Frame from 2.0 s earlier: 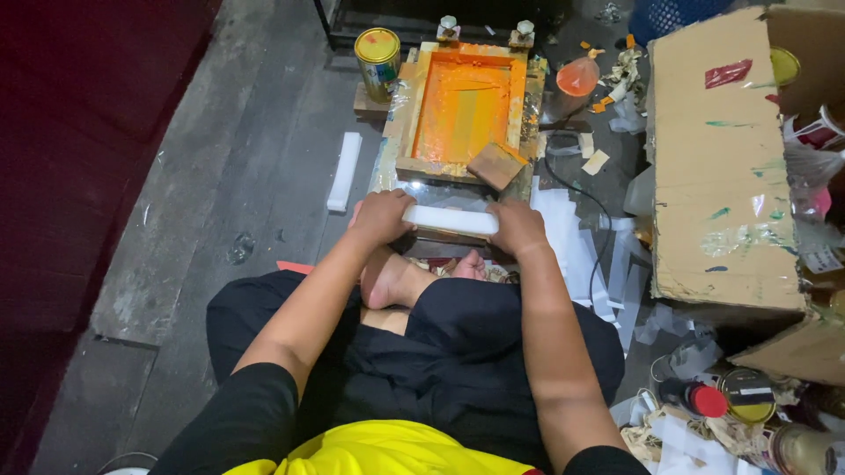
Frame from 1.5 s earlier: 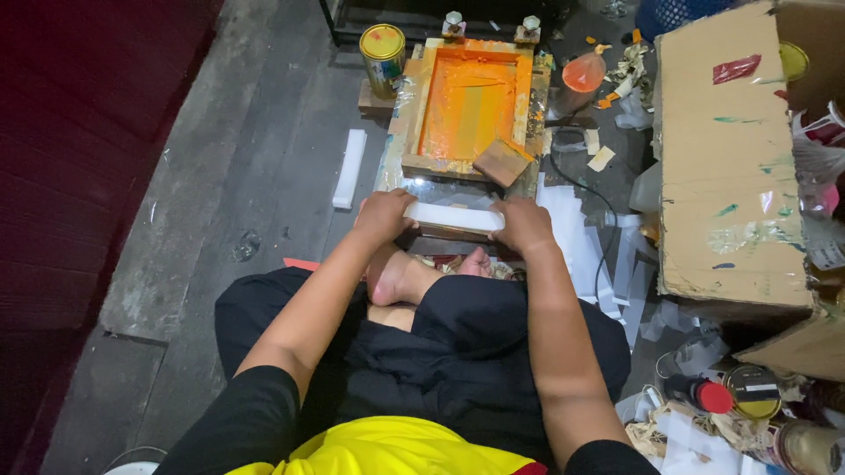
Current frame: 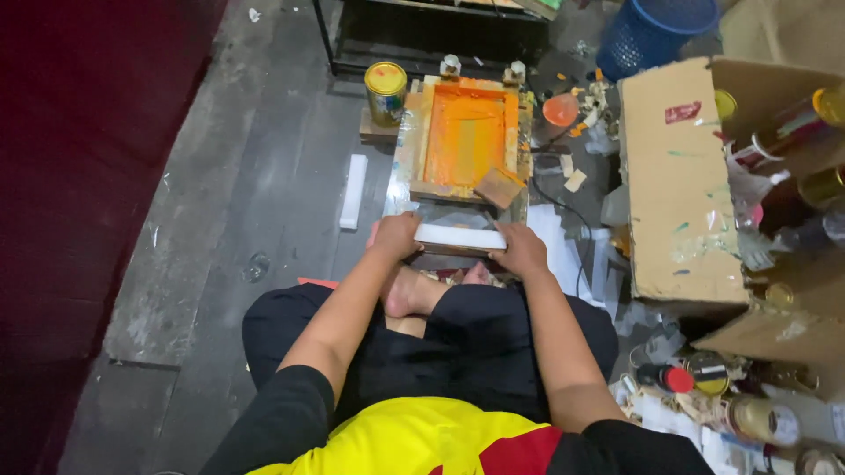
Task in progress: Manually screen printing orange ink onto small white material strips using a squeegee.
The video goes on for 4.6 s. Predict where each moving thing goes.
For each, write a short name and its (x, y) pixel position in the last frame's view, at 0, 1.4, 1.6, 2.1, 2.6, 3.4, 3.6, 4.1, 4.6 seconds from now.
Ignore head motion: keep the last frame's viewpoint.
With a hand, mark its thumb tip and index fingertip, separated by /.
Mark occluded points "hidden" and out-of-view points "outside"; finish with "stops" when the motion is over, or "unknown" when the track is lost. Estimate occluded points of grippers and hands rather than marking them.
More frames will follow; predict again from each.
translucent white strip: hidden (460, 229) (461, 229) (466, 234) (449, 273) (463, 326) (476, 333) (465, 341) (430, 329)
left hand: (418, 246)/(413, 222) (422, 227)/(421, 210) (419, 221)/(418, 212) (412, 232)/(411, 222) (387, 281)/(385, 271) (397, 324)/(395, 326) (413, 337)/(410, 338) (400, 344)/(394, 341) (367, 334)/(361, 334)
right hand: (491, 254)/(497, 223) (499, 250)/(500, 226) (499, 248)/(502, 224) (507, 254)/(518, 227) (495, 286)/(493, 287) (461, 326)/(455, 305) (446, 331)/(445, 307) (456, 337)/(485, 295) (503, 332)/(502, 321)

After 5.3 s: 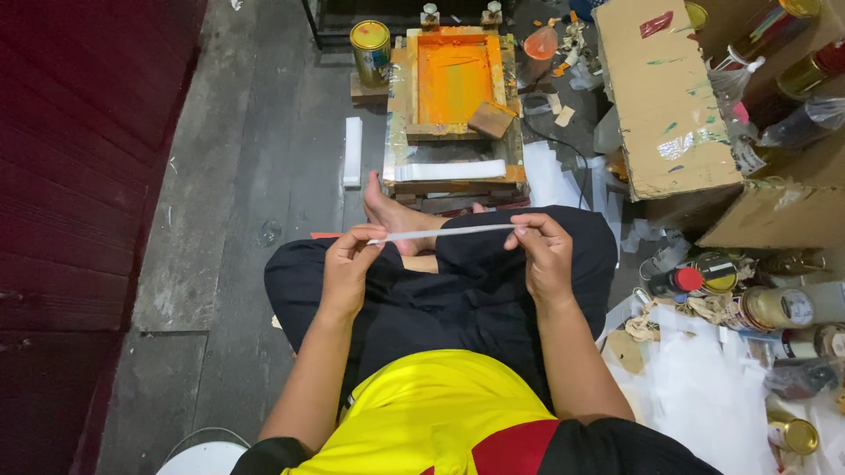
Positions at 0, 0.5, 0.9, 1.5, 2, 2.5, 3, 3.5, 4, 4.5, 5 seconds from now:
translucent white strip: (444, 232) (443, 227) (443, 216) (432, 206) (429, 197) (427, 195) (409, 195) (429, 214) (430, 203) (452, 191) (446, 195)
left hand: (387, 243)/(385, 235) (379, 239)/(384, 229) (388, 227)/(382, 214) (378, 209)/(364, 196) (377, 200)/(365, 192) (387, 199)/(370, 183) (435, 197)/(434, 166) (452, 188)/(466, 157) (395, 190)/(413, 168) (387, 200)/(388, 185) (392, 204)/(389, 195)
right hand: (518, 228)/(515, 217) (504, 227)/(512, 214) (499, 215)/(514, 191) (490, 204)/(500, 194) (490, 191)/(498, 186) (485, 188)/(491, 183) (473, 195)/(477, 189) (465, 216)/(471, 207) (493, 196)/(500, 190) (515, 188)/(522, 184) (509, 189)/(516, 183)

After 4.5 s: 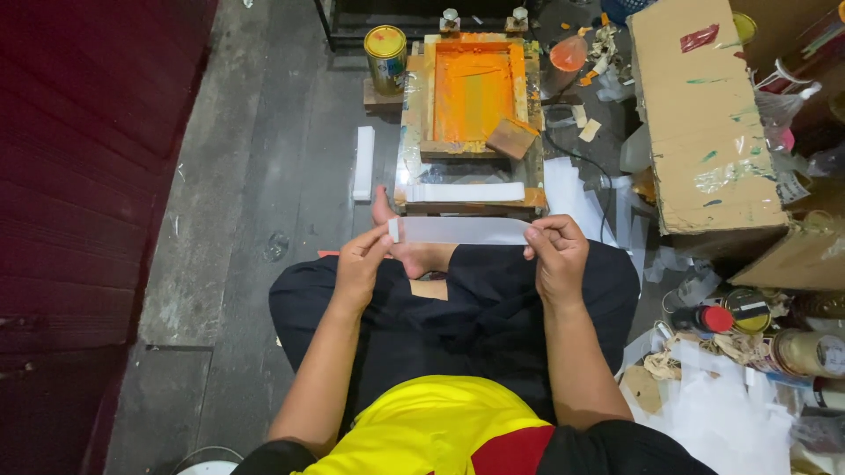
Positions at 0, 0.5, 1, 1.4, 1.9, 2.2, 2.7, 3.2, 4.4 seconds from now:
translucent white strip: (461, 230) (454, 234) (452, 233) (450, 238) (456, 239) (465, 237) (483, 265) (438, 237) (447, 231)
left hand: (390, 239)/(391, 221) (396, 243)/(393, 232) (394, 243)/(389, 234) (386, 241)/(388, 239) (394, 250)/(388, 233) (401, 248)/(393, 237) (431, 270)/(421, 256) (376, 240)/(367, 229) (387, 250)/(378, 226)
right hand: (529, 229)/(537, 222) (522, 230)/(529, 222) (520, 227)/(523, 219) (525, 233)/(525, 223) (534, 236)/(528, 224) (521, 249)/(509, 208) (440, 262)/(436, 242) (477, 234)/(477, 223) (506, 241)/(509, 227)

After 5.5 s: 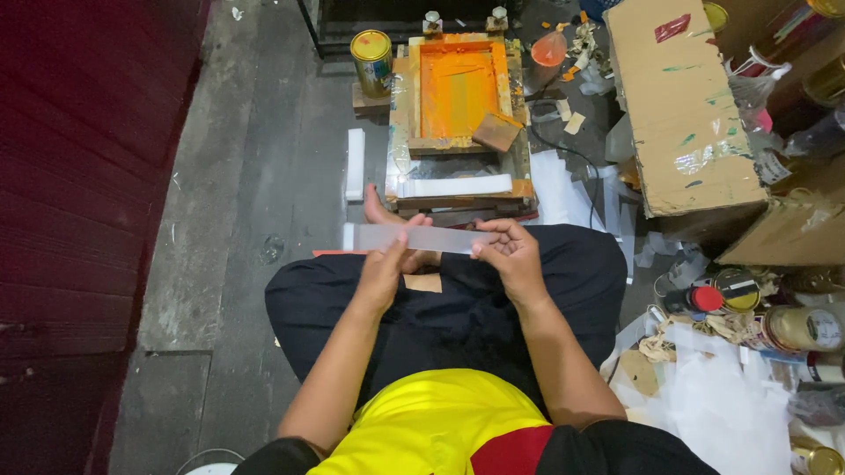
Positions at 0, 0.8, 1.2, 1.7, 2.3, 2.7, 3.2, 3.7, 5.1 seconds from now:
translucent white strip: (421, 239) (431, 208) (454, 185) (450, 182) (449, 181) (456, 150) (450, 140) (454, 135) hidden
wooden squeegee: (496, 131) (496, 131) (496, 131) (483, 128) (485, 113) (494, 80) (495, 79) (495, 81) (484, 135)
wooden screen frame with orange ink: (459, 92) (459, 92) (459, 92) (459, 92) (452, 80) (455, 65) (455, 63) (457, 65) (454, 89)
left hand: (405, 233)/(419, 214) (388, 220)/(380, 214) (455, 231)/(451, 218) (454, 214)/(454, 202) (453, 206)/(452, 196) (457, 178)/(449, 166) (468, 170)/(460, 164) (474, 164)/(464, 152) (415, 208)/(396, 165)
right hand: (474, 248)/(483, 225) (493, 197)/(472, 185) (463, 141)/(453, 112) (473, 154)/(469, 108) (473, 138)/(470, 106) (476, 105)/(493, 73) (475, 105)/(493, 72) (477, 108)/(492, 75) (476, 154)/(481, 114)

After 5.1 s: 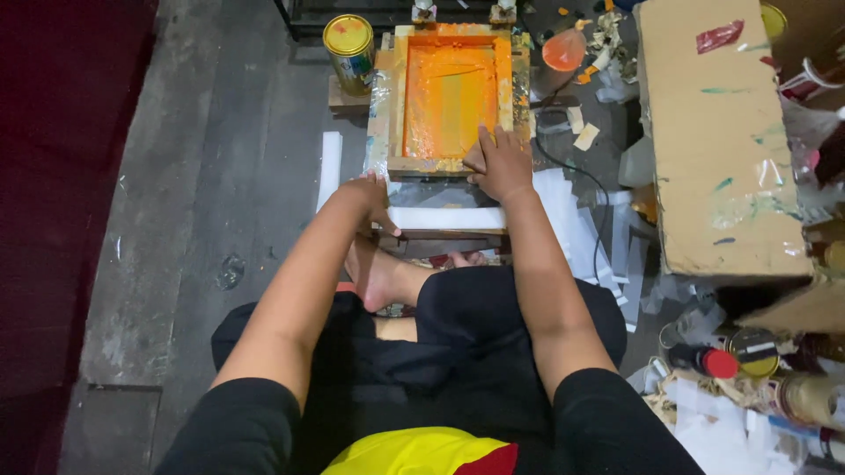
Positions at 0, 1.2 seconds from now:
wooden squeegee: (485, 154) (459, 117)
left hand: (401, 239)/(381, 179) (390, 237)/(376, 198)
right hand: (474, 177)/(481, 127) (460, 129)/(443, 107)

